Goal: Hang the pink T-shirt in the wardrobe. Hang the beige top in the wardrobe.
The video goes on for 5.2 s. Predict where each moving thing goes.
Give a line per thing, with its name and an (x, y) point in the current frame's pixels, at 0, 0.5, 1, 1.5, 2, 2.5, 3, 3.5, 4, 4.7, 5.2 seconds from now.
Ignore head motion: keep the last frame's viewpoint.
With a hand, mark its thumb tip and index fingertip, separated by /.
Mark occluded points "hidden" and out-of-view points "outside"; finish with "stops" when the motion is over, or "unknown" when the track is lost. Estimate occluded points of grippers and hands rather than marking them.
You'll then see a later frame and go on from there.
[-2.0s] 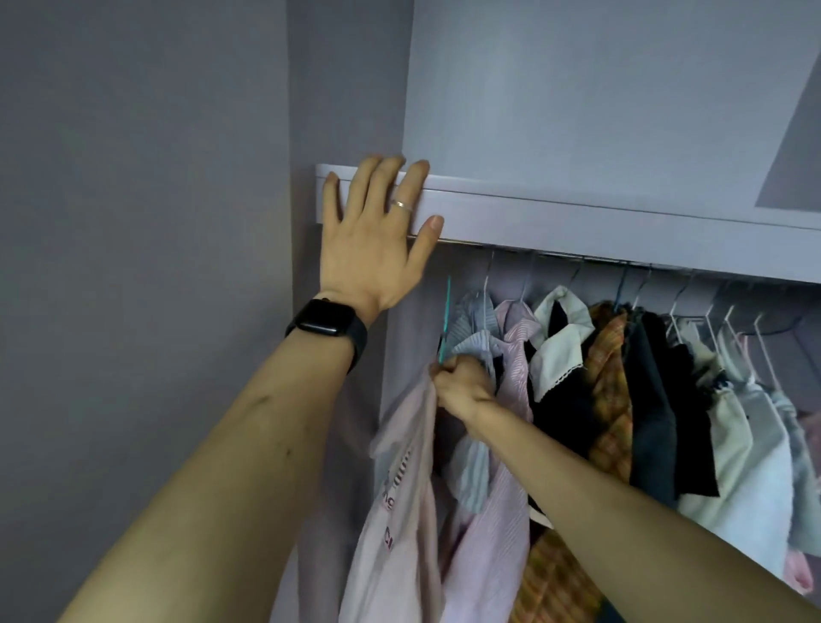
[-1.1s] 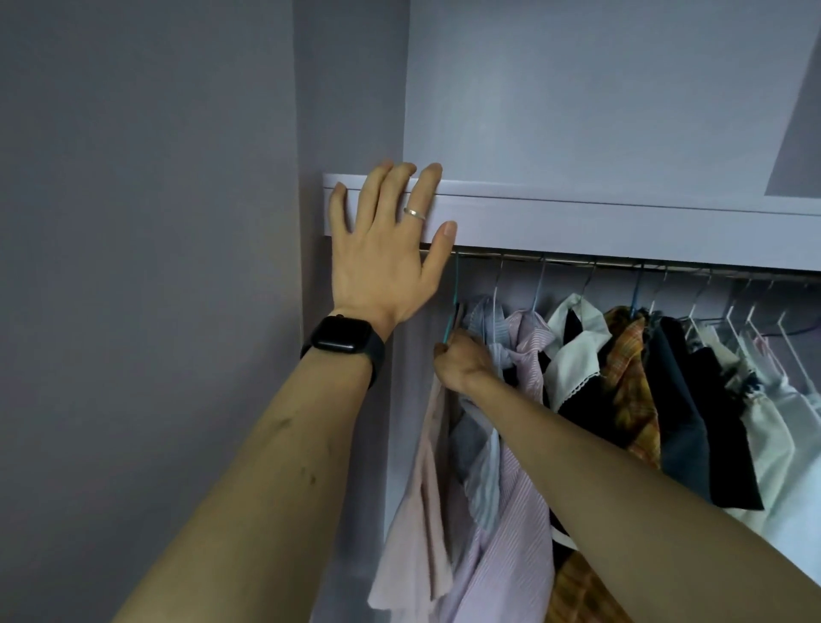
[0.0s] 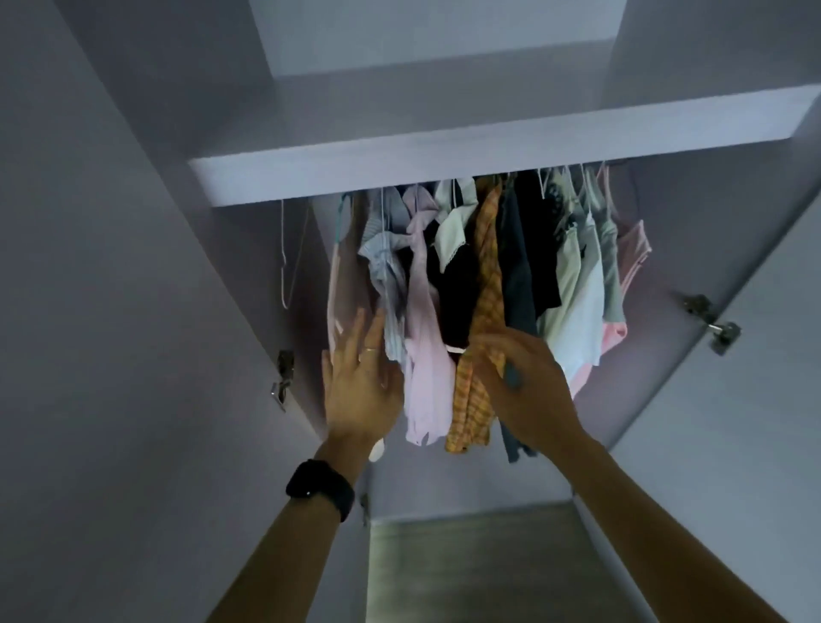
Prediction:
beige short-sleeved top: hidden hidden hidden hidden hidden hidden hidden outside (688, 509) (514, 459) (550, 471)
left hand: (395, 369)/(378, 311) (617, 505)/(621, 456) outside outside outside outside unknown
right hand: (480, 362)/(476, 346) (731, 583)/(726, 559) outside unknown

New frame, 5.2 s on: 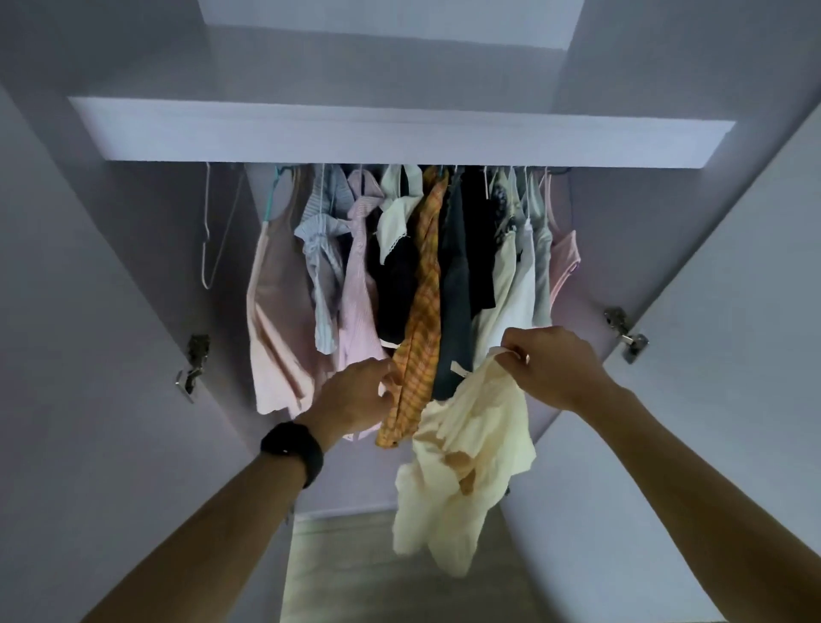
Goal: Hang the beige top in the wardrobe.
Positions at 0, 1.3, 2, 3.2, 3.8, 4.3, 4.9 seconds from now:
beige short-sleeved top: (464, 456) (425, 402) (386, 443) (332, 493) (295, 478) (184, 427) (171, 419)
white wire hanger: (217, 229) (217, 229) (217, 229) (217, 229) (217, 229) (217, 229) (214, 206)
left hand: (386, 395)/(397, 384) (351, 348)/(355, 353) (310, 427)/(268, 464) (314, 439)/(302, 418) (207, 381)/(205, 372) (23, 294)/(12, 267) (41, 295)/(21, 248)
right hand: (499, 345)/(510, 356) (538, 344)/(536, 352) (449, 342)/(474, 348) (314, 423)/(302, 417) (297, 369)/(293, 366) (208, 244)/(223, 231) (199, 255)/(200, 263)

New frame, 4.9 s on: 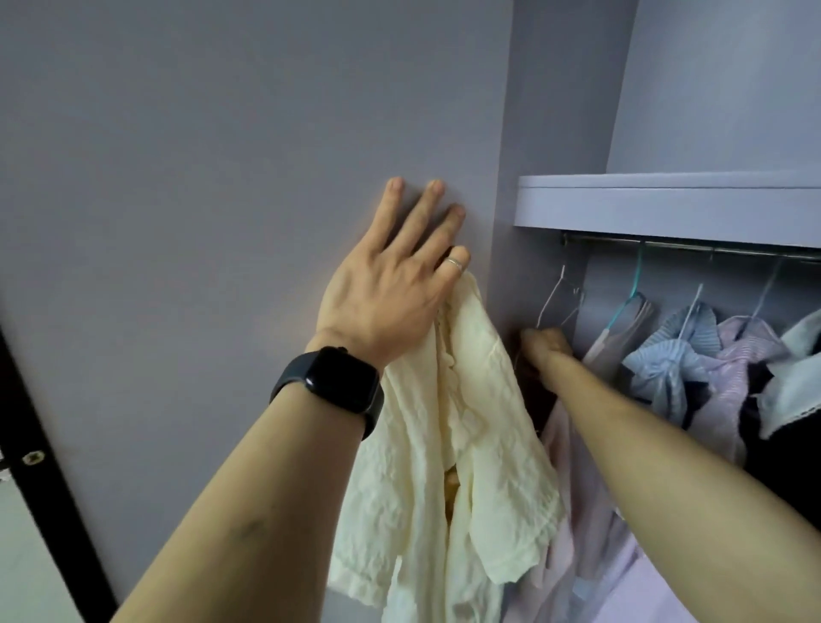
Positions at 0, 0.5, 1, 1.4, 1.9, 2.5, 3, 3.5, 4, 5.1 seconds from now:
beige short-sleeved top: (443, 456) (451, 449) outside outside outside outside outside outside outside (703, 604)
white wire hanger: (554, 302) (570, 305) (814, 472) outside outside outside outside outside outside (753, 401)
left hand: (441, 271)/(446, 241) (438, 276)/(442, 284) (646, 592)/(640, 568) outside outside outside outside outside outside (572, 203)/(565, 236)
right hand: (524, 336)/(519, 346) (585, 358)/(584, 380) outside unknown

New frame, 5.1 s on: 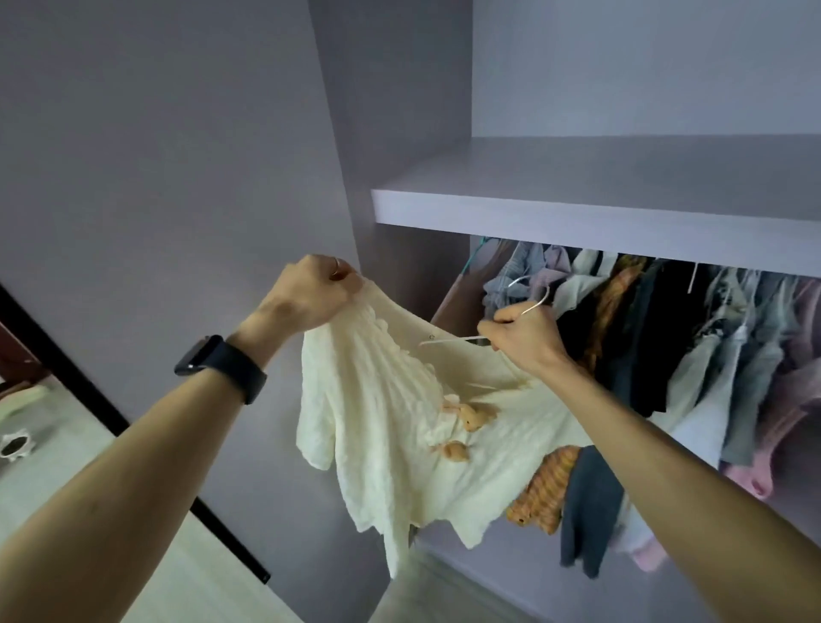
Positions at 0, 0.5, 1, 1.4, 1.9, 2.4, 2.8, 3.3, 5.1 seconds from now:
beige short-sleeved top: (417, 430) (497, 436) (433, 474) (436, 493) (420, 483) (434, 450) (459, 473) (495, 512) (410, 366)
white wire hanger: (475, 340) (467, 294) (458, 346) (447, 376) (419, 367) (418, 352) (431, 360) (471, 383) (444, 252)
left hand: (360, 274)/(365, 285) (448, 308)/(437, 325) (428, 338)/(425, 356) (458, 359)/(444, 377) (423, 356)/(421, 376) (425, 337)/(426, 351) (438, 345)/(438, 360) (474, 370)/(469, 372) unknown
right hand: (489, 325)/(497, 345) (461, 263)/(478, 286) (492, 346)/(494, 373) (488, 386)/(491, 391) (502, 371)/(498, 376) (542, 376)/(540, 373) (546, 394)/(544, 361) (523, 449)/(554, 458) (419, 284)/(436, 277)

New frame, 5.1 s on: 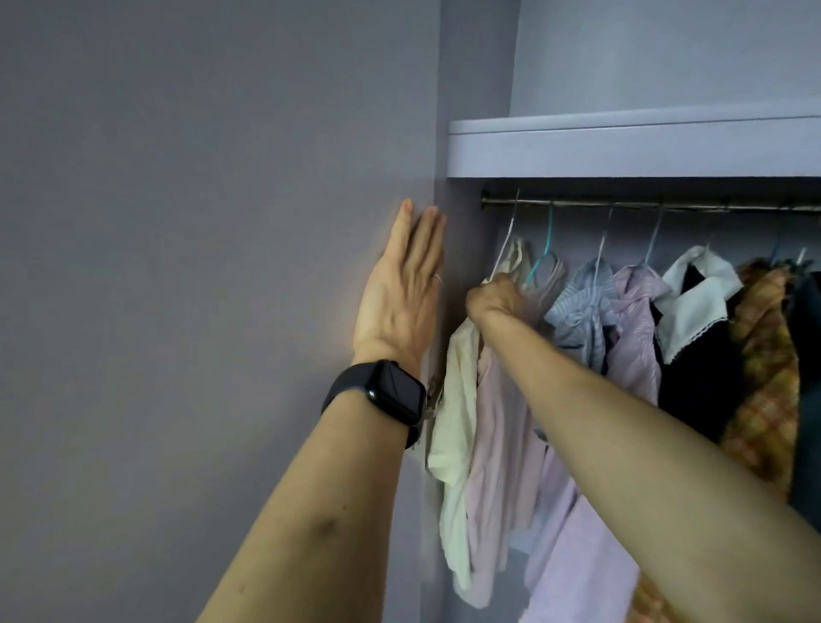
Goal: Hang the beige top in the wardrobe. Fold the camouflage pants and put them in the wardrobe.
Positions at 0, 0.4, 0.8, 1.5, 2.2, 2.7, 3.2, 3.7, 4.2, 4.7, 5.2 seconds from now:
beige short-sleeved top: (457, 417) (464, 429) (474, 406) (540, 327) (540, 327) hidden hidden hidden hidden hidden hidden
white wire hanger: (504, 251) (491, 258) (489, 259) (489, 259) hidden hidden hidden hidden hidden hidden hidden
right hand: (476, 289)/(490, 286) (485, 294)/(494, 292) (455, 345)/(480, 327) outside unknown

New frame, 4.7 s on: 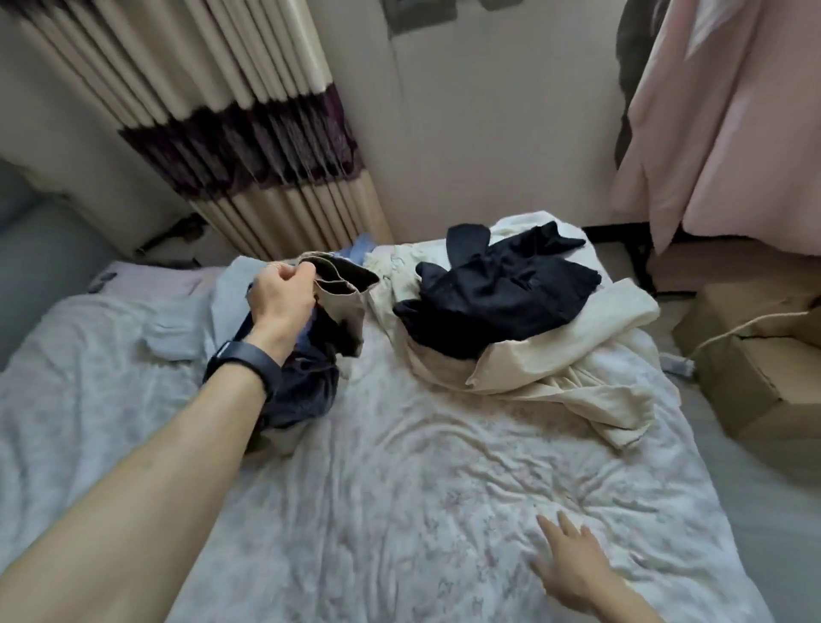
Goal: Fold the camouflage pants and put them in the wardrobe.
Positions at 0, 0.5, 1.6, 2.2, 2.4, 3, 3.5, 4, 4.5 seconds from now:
camouflage pants: (336, 298) outside outside outside hidden outside (301, 471) outside outside
right hand: (525, 547)/(538, 508) (102, 232)/(294, 109) unknown

